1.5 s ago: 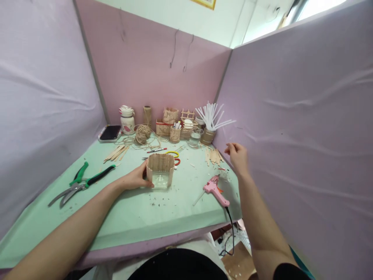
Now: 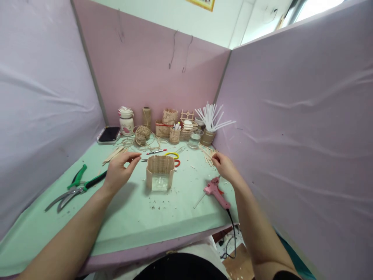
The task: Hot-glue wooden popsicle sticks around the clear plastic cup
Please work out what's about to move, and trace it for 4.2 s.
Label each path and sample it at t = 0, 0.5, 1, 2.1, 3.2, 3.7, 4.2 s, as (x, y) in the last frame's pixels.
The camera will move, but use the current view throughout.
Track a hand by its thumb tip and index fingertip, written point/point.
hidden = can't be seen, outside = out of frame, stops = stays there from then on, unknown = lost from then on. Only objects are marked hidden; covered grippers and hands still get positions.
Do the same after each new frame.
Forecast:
pink hot glue gun: (216, 192) (216, 192) (216, 192) (216, 192) (216, 191) (210, 183) (185, 208)
wooden popsicle stick: (207, 156) (165, 189) (157, 194) (170, 197) (152, 197) (154, 198) (150, 207)
left hand: (142, 158)/(141, 156) (166, 193)/(167, 186) (153, 188)/(156, 189) (166, 201)/(168, 194) (141, 197)/(139, 195) (145, 202)/(142, 198) (146, 210)/(146, 205)
right hand: (212, 158)/(210, 161) (177, 194)/(177, 199) (182, 190)/(182, 196) (180, 190)/(180, 192) (213, 197)/(221, 192) (208, 190)/(205, 193) (184, 214)/(176, 220)

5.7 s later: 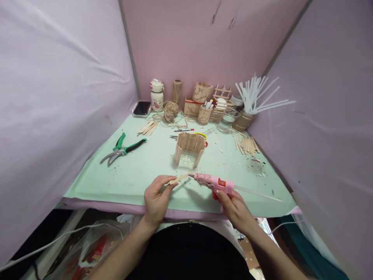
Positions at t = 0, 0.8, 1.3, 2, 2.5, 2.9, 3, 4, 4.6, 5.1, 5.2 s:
pink hot glue gun: (217, 184) (217, 183) (230, 178) (248, 184) stops
wooden popsicle stick: (180, 179) (181, 179) (182, 177) (182, 177) (186, 165) (180, 161) stops
left hand: (175, 181)/(176, 179) (175, 182)/(176, 180) (174, 181)/(175, 179) (180, 180)/(183, 175) (179, 167)/(175, 138) (176, 157)/(184, 150) (175, 157)/(183, 151) (175, 156)/(180, 154) (178, 155)/(181, 155) stops
right hand: (216, 188)/(212, 200) (217, 185)/(216, 200) (229, 181)/(232, 187) (182, 183)/(185, 181) (190, 160)/(191, 163) (187, 153)/(189, 157) (186, 152)/(188, 156) (184, 151)/(188, 155) stops

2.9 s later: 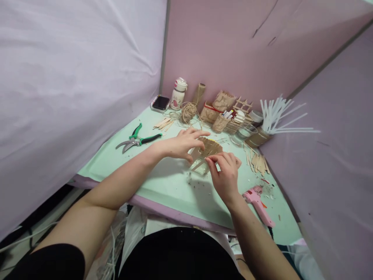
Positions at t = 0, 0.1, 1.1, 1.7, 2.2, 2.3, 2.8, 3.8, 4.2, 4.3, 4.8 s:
left hand: (192, 159)/(202, 153) (191, 158)/(200, 154) (190, 157)/(197, 157) (194, 157)/(197, 157) stops
right hand: (208, 157)/(208, 161) (207, 157)/(207, 161) (204, 155)/(205, 159) (203, 154)/(205, 159) (203, 154)/(204, 158) (203, 154)/(204, 158) (202, 154)/(204, 157) stops

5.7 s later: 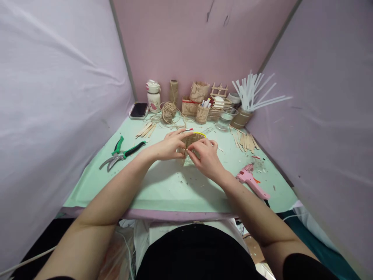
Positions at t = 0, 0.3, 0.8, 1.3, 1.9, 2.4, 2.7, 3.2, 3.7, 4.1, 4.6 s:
clear plastic cup covered with popsicle sticks: (192, 150) (191, 149) (191, 149) (191, 150) (189, 150) (190, 150) (189, 150) (190, 149) (187, 138) stops
wooden popsicle stick: (185, 157) (185, 157) (185, 156) (184, 157) (183, 159) (184, 158) (184, 158) (184, 158) (178, 142) stops
left hand: (187, 157)/(186, 156) (188, 156)/(187, 155) (184, 157)/(184, 157) (183, 157)/(183, 156) (179, 160)/(184, 129) (183, 167)/(185, 141) (185, 166)/(185, 143) (184, 166)/(184, 143) (186, 158)/(189, 138) (186, 152)/(189, 137) (189, 151)/(187, 134)
right hand: (188, 150)/(188, 153) (188, 149)/(188, 153) (187, 149)/(187, 152) (187, 150)/(187, 152) (188, 152)/(188, 152) (188, 150)/(187, 152) (188, 150)/(187, 152) (188, 150)/(188, 152) (198, 153)/(200, 146) (192, 156)/(191, 151) (193, 154)/(189, 153)

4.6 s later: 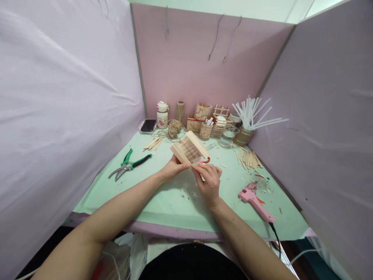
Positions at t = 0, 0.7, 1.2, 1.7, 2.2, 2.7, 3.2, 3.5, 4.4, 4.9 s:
clear plastic cup covered with popsicle sticks: (190, 151) (190, 151) (190, 151) (190, 153) (193, 162) stops
wooden popsicle stick: (184, 157) (184, 156) (184, 157) (187, 161) (190, 169) stops
left hand: (192, 165)/(191, 150) (192, 167)/(190, 150) (193, 167)/(190, 150) (191, 170)/(183, 149) (188, 178)/(187, 155) stops
right hand: (195, 169)/(192, 167) (195, 168)/(192, 168) (196, 168)/(192, 169) (197, 169)/(194, 169) (193, 176)/(188, 179) (195, 170)/(193, 167) (191, 163)/(190, 163) stops

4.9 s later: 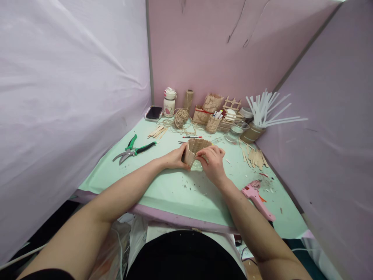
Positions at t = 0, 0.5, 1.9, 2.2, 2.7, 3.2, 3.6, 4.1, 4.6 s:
right hand: (197, 154)/(197, 156) (198, 153)/(196, 155) (200, 156)/(199, 149) (199, 158)/(198, 152) (198, 158)/(196, 154) (199, 157)/(196, 155) (197, 160)/(196, 152) (198, 160)/(195, 151) (221, 160)/(222, 151)

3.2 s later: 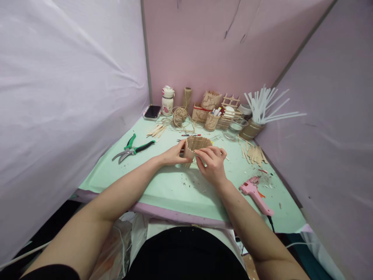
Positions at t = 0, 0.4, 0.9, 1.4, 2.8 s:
left hand: (192, 162)/(193, 142) (191, 164)/(193, 142) (192, 165)/(193, 142) (187, 167)/(193, 143) (184, 163)/(190, 140)
right hand: (198, 155)/(194, 152) (196, 157)/(194, 150) (196, 157)/(193, 149) (219, 157)/(219, 148) (256, 150)/(258, 148)

